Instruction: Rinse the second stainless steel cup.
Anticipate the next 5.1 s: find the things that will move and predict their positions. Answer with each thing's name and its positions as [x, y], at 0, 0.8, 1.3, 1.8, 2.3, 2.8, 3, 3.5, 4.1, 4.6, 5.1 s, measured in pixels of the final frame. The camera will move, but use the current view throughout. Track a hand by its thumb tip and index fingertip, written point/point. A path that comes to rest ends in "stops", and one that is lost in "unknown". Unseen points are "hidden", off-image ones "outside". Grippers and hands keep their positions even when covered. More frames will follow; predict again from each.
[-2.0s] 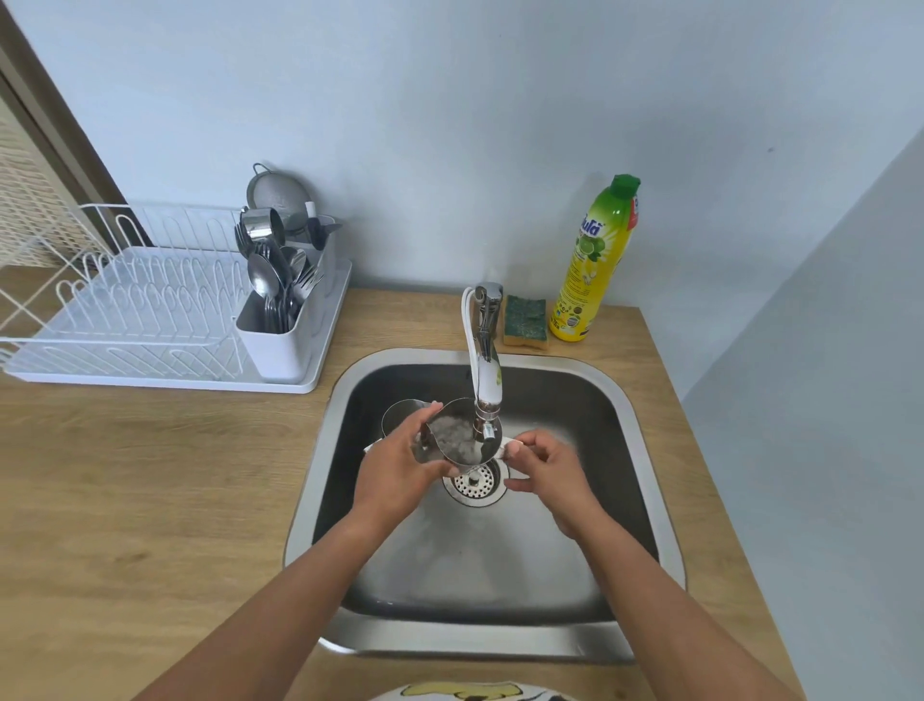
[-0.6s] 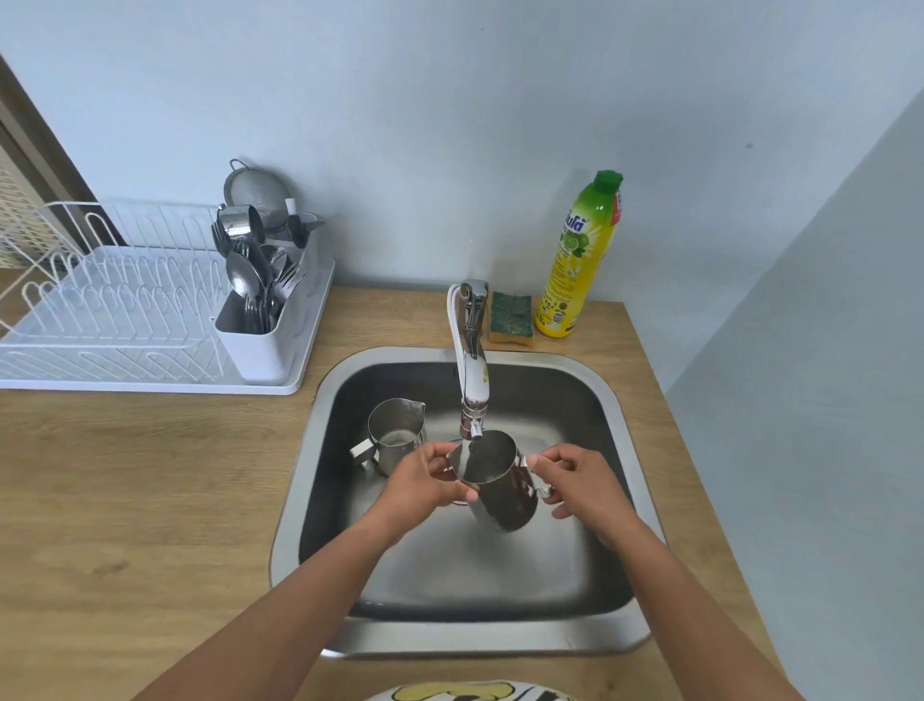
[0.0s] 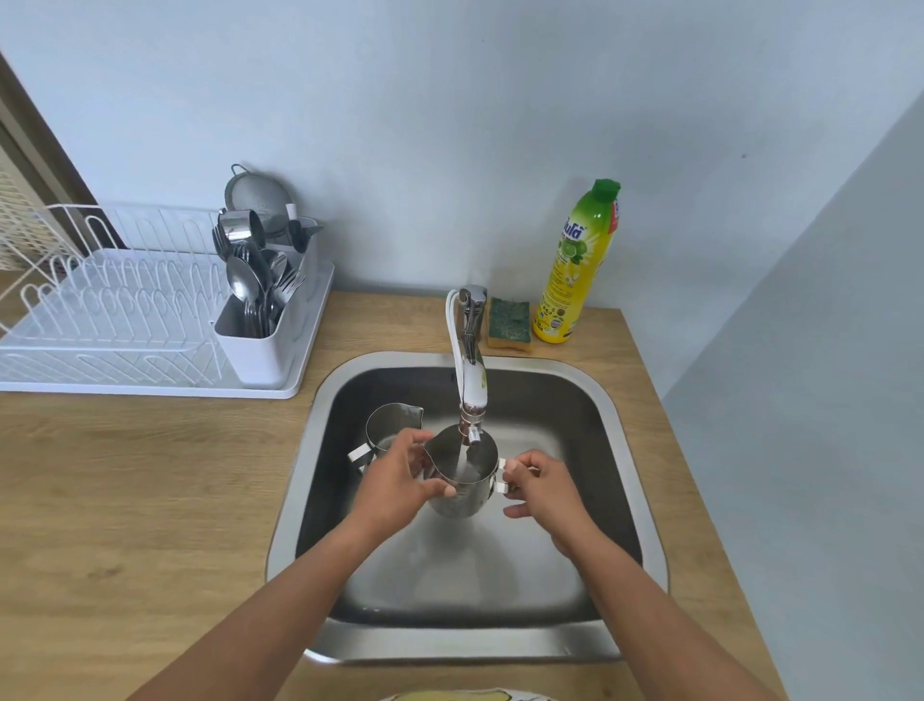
large stainless steel cup: [462, 471] [453, 502] [457, 518] [458, 527] [463, 519] [498, 488] [494, 468] [454, 439] [425, 502] [483, 526] [475, 453]
left hand: [454, 492]/[436, 442] [451, 481]/[431, 455] [446, 469]/[428, 470] [450, 464]/[438, 496] [449, 495]/[442, 495] [472, 503]/[471, 472] [473, 502]/[470, 452] [453, 474]/[430, 411] [442, 492]/[420, 449] [465, 521]/[453, 494] [469, 485]/[452, 419]
right hand: [509, 465]/[508, 478] [504, 471]/[502, 486] [502, 474]/[506, 503] [498, 480]/[501, 513] [504, 470]/[501, 493] [518, 448]/[519, 464] [524, 448]/[522, 462] [502, 447]/[495, 453] [481, 481]/[473, 497] [519, 480]/[521, 501] [521, 463]/[514, 475]

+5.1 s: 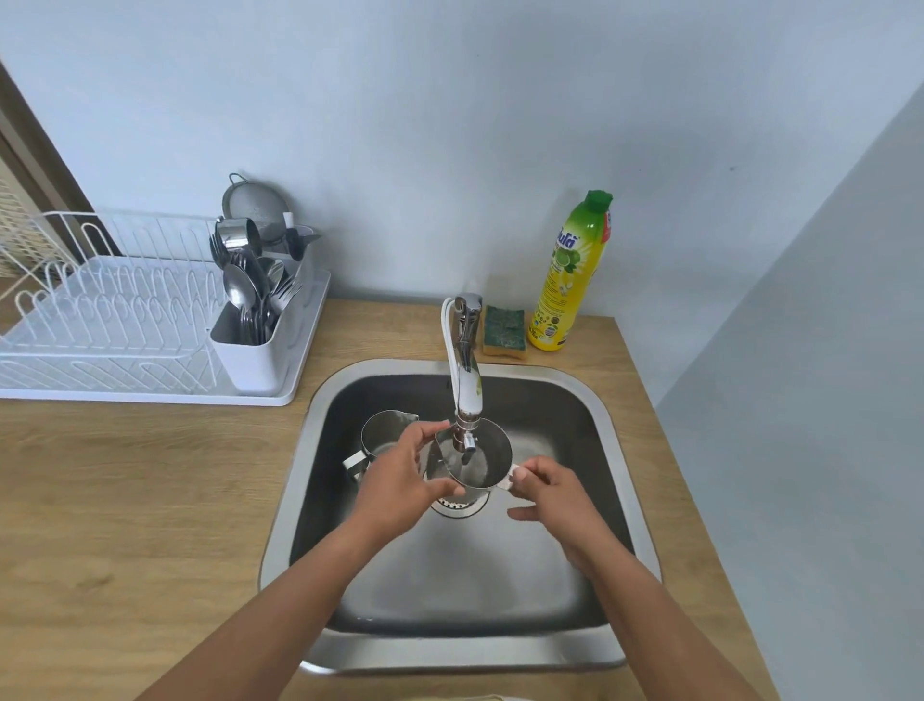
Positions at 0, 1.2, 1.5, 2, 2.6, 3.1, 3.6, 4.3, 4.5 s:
large stainless steel cup: [471, 460] [458, 514] [458, 519] [456, 534] [474, 528] [478, 470] [436, 447] [446, 496] [453, 501]
left hand: [465, 492]/[448, 426] [458, 500]/[439, 470] [452, 474]/[442, 490] [445, 466]/[434, 503] [451, 531]/[442, 493] [464, 506]/[462, 444] [433, 481]/[426, 410] [442, 489]/[427, 454] [447, 488]/[428, 459]
right hand: [517, 470]/[510, 482] [508, 487]/[510, 501] [502, 478]/[508, 503] [495, 481]/[500, 510] [501, 476]/[504, 492] [514, 467]/[517, 471] [484, 463]/[482, 463] [491, 464]/[489, 472] [494, 459]/[493, 469]

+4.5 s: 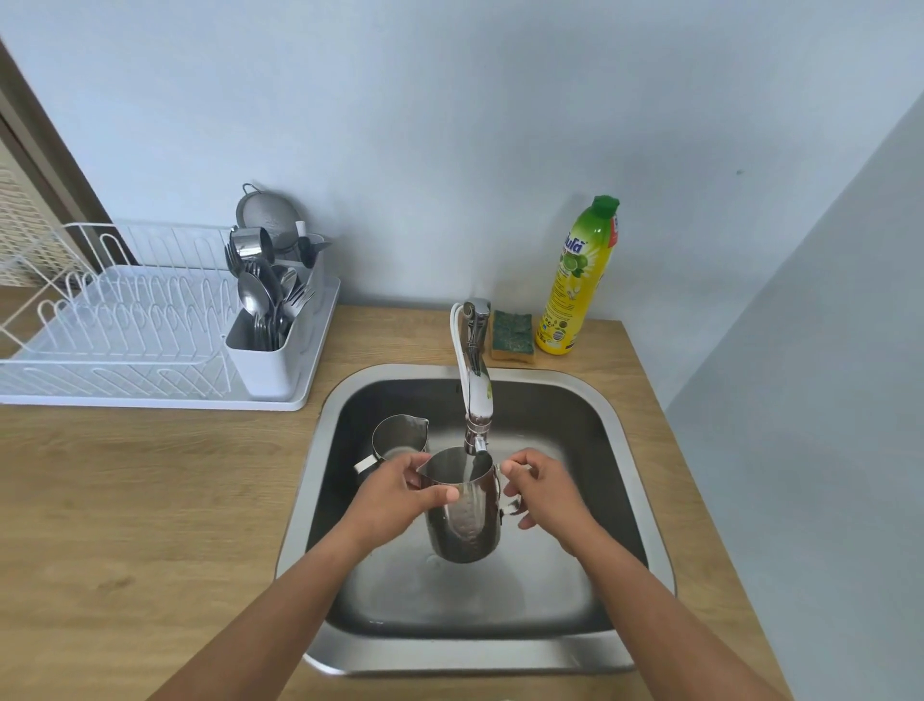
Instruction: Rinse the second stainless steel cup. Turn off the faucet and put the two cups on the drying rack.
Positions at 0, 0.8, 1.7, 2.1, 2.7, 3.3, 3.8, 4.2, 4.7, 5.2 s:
large stainless steel cup: [463, 504] [462, 501] [452, 528] [450, 534] [440, 519] [449, 512] [463, 530] [506, 508] [541, 498] [542, 494]
small stainless steel cup: [400, 441] [400, 441] [400, 441] [400, 441] [400, 441] [400, 441] [400, 441] [397, 459] [387, 502] [396, 483]
left hand: [457, 492]/[439, 463] [457, 483]/[435, 449] [456, 472]/[451, 505] [461, 482]/[459, 518] [441, 472]/[448, 519] [454, 480]/[441, 496] [458, 509]/[433, 483] [385, 479]/[372, 469] [401, 466]/[410, 487] [416, 509]/[426, 505]
right hand: [504, 463]/[503, 473] [508, 467]/[505, 472] [501, 493]/[499, 519] [503, 468]/[506, 497] [508, 346]/[481, 297] [499, 413]/[514, 410] [513, 506]/[512, 521] [550, 502]/[546, 515] [557, 494]/[543, 497] [527, 543]/[523, 531]

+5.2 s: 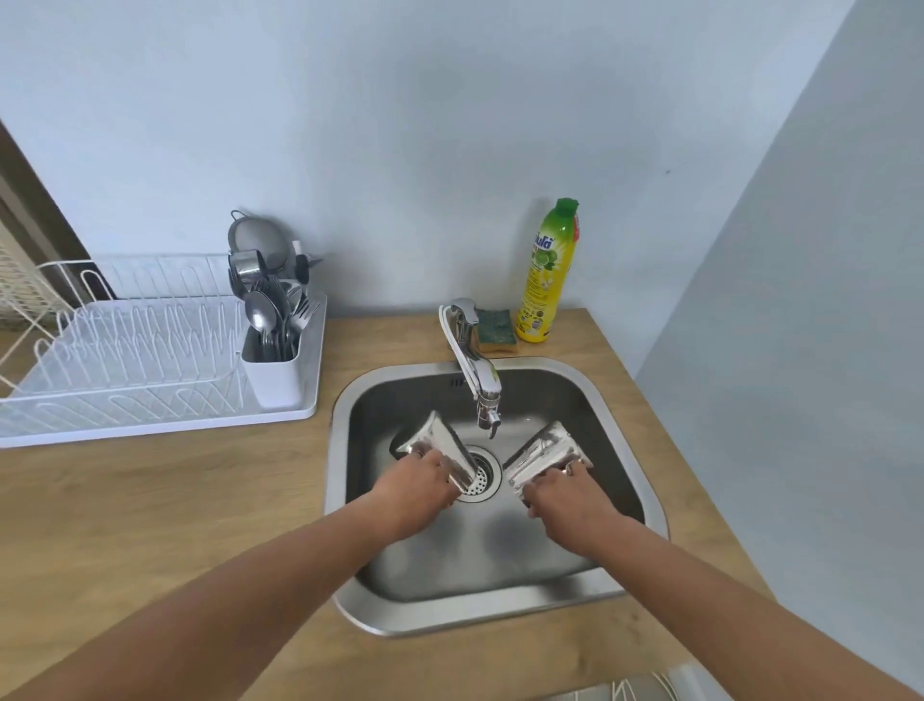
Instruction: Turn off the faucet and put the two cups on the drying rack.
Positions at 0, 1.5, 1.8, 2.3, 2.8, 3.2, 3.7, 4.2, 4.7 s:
large stainless steel cup: [546, 458] [511, 523] [313, 455] [151, 274] [169, 293] [172, 293] [158, 315] [149, 336] [152, 333]
small stainless steel cup: [436, 449] [339, 505] [143, 452] outside [20, 297] [63, 321] [78, 333] [74, 343] [75, 342]
left hand: [437, 488]/[444, 485] [308, 495]/[330, 493] [108, 448]/[142, 446] outside outside [14, 368]/[21, 379] [23, 366]/[32, 377] [65, 369]/[76, 331] [72, 342]/[75, 325]
right hand: [540, 501]/[534, 493] [559, 503]/[551, 526] [373, 423]/[368, 441] [147, 326]/[137, 327] [180, 346]/[177, 355] [177, 353]/[179, 360] [173, 365]/[174, 374] [158, 348]/[142, 294] [130, 336]/[163, 311]

